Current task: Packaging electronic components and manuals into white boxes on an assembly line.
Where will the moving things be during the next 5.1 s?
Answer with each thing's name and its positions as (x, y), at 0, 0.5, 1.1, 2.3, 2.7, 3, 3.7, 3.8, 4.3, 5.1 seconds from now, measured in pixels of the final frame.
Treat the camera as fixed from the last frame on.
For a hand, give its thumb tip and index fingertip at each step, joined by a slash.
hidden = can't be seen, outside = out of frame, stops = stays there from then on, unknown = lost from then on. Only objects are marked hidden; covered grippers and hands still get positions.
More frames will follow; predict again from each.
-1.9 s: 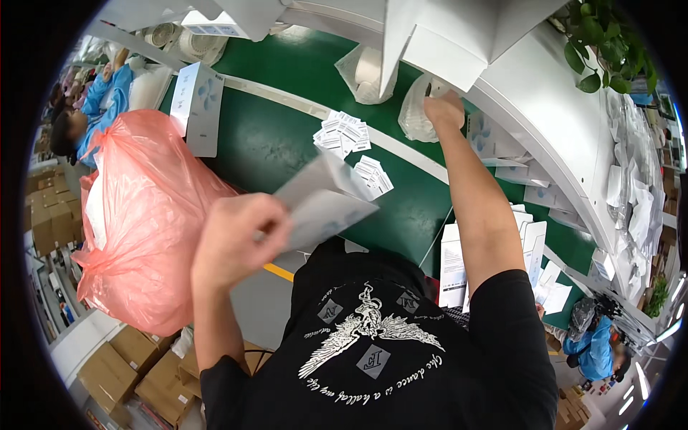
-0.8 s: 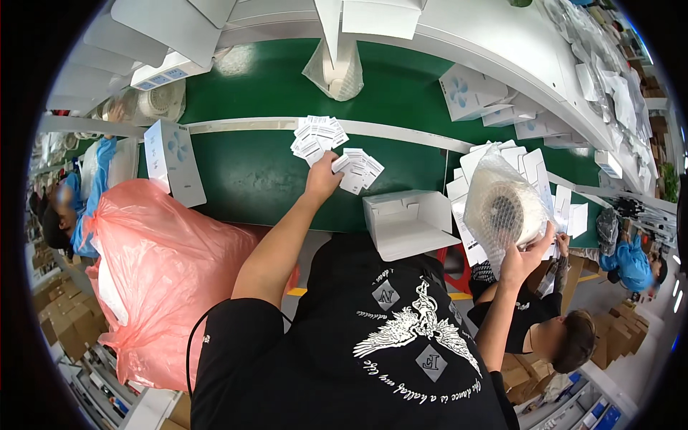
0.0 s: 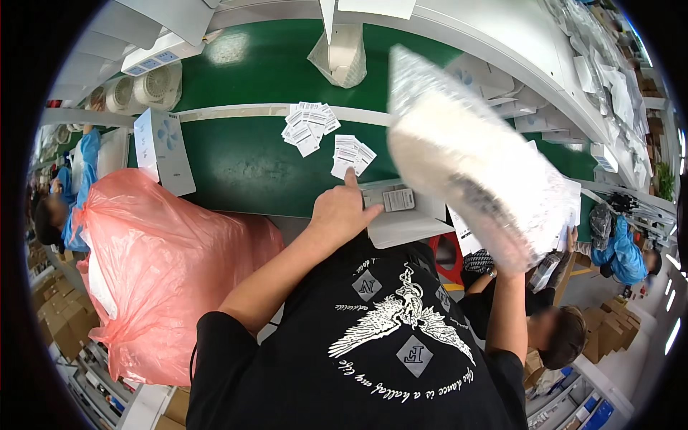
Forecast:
white and blue product box: (406, 217) (394, 232) (424, 79) (461, 81) stops
bubble-wrapped white fan: (473, 167) (387, 205) hidden hidden hidden hidden hidden hidden hidden hidden
white and blue product box: hidden hidden (521, 181) (465, 185) (384, 178) (403, 201) (400, 203) (417, 201) (433, 208) (439, 178)
left hand: (362, 199)/(357, 186) (368, 192)/(371, 176) (286, 214)/(289, 218) (445, 179)/(434, 171) (364, 176)/(340, 139) (381, 233)/(370, 140) (383, 243)/(384, 190) (393, 238)/(392, 188) (431, 228)/(414, 167) (360, 166)/(344, 143)
right hand: (486, 216)/(527, 187) (407, 217)/(389, 189) (429, 60)/(439, 48) (489, 197)/(506, 191) (434, 185)/(440, 183) (402, 204)/(398, 217) (470, 204)/(470, 195) (467, 187)/(462, 182) (442, 195)/(459, 191) (469, 160)/(452, 159)

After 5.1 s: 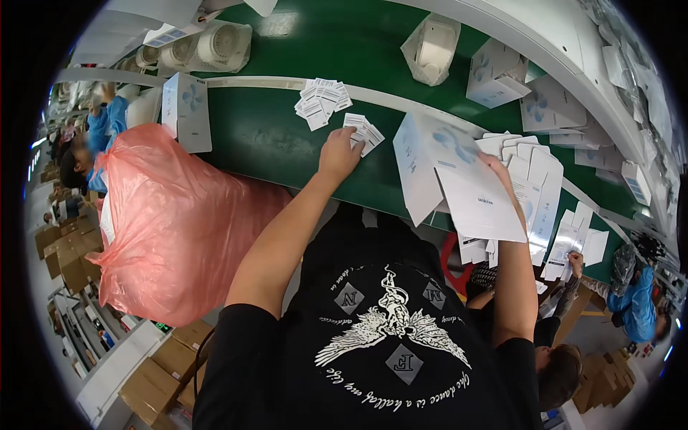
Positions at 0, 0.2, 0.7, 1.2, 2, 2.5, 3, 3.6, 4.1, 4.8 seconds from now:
white and blue product box: (446, 172) (418, 207) (414, 188) (415, 160) (415, 160) (415, 160) (415, 160) (424, 182) (412, 183) (421, 203)
bubble-wrapped white fan: (432, 48) (432, 48) (432, 48) (432, 48) (462, 60) (488, 125) (505, 206) (513, 222) (434, 213) hidden
small white printed card: hidden (353, 156) (352, 188) (346, 189) (327, 148) (339, 184) stops
small white printed card: hidden hidden hidden hidden hidden (296, 110) (388, 166) hidden hidden hidden
left hand: (368, 146)/(357, 122) (353, 192)/(355, 163) (325, 200)/(333, 189) (323, 185)/(329, 175) (308, 142)/(303, 144) (289, 116)/(284, 119) (360, 148)/(370, 139) (417, 149)/(428, 139) (403, 176)/(402, 137) (410, 159)/(398, 153)
right hand: (482, 158)/(466, 155) (452, 198)/(440, 199) (438, 184)/(419, 184) (483, 117)/(480, 125) (483, 70)/(497, 57) (520, 156)/(556, 142) (512, 227)/(550, 228) (518, 250)/(556, 258) (437, 261)/(474, 242) (425, 202)/(419, 173)

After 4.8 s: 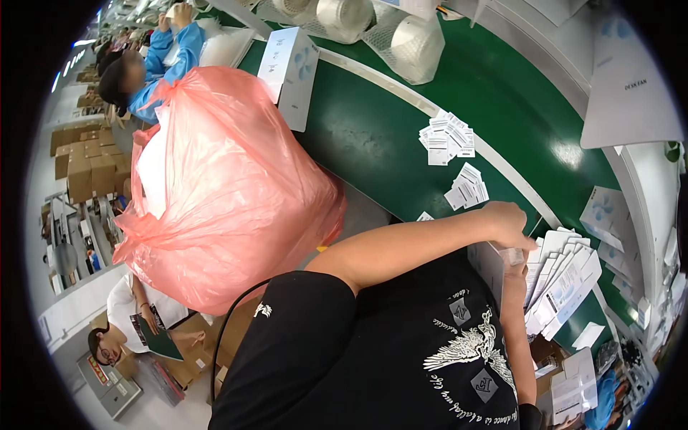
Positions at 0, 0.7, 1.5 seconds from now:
white and blue product box: (495, 267) (575, 169) (568, 169)
small white printed card: (426, 217) (434, 234) (429, 207)
left hand: (519, 242)/(506, 228) (420, 238)/(434, 227) (422, 205)/(429, 203)
right hand: (502, 270)/(509, 246) (598, 164)/(611, 155) (547, 290)/(564, 298)

